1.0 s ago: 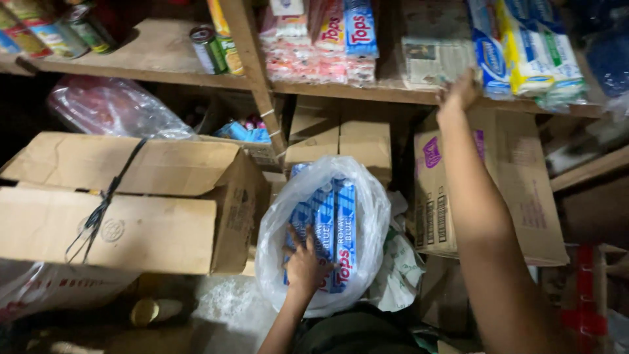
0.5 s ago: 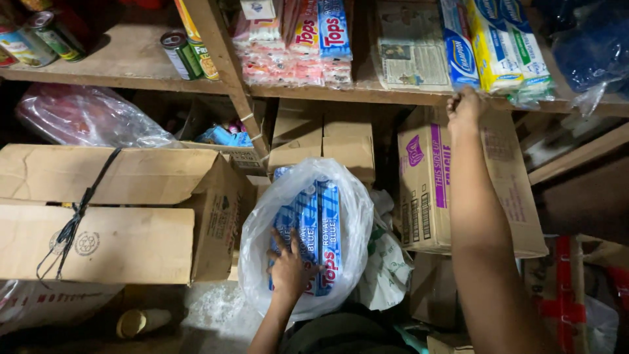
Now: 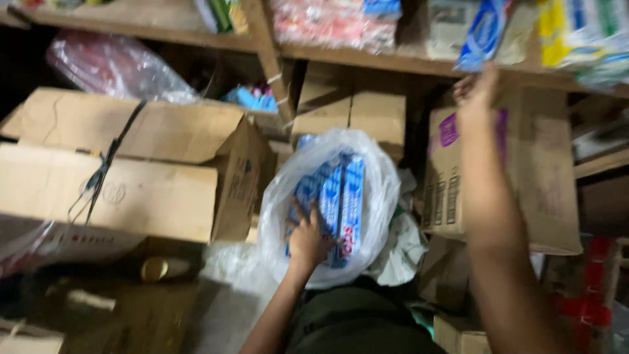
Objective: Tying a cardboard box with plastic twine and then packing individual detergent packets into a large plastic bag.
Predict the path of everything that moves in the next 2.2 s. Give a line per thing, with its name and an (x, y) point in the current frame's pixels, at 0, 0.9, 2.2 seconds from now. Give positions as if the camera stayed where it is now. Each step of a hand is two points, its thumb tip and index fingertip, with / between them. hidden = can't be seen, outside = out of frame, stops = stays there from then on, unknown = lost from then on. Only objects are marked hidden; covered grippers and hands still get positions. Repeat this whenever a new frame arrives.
blue Champion detergent packet: (486, 29) (501, 58) (526, 32)
right hand: (492, 59)/(473, 73) (506, 63)/(498, 62) outside

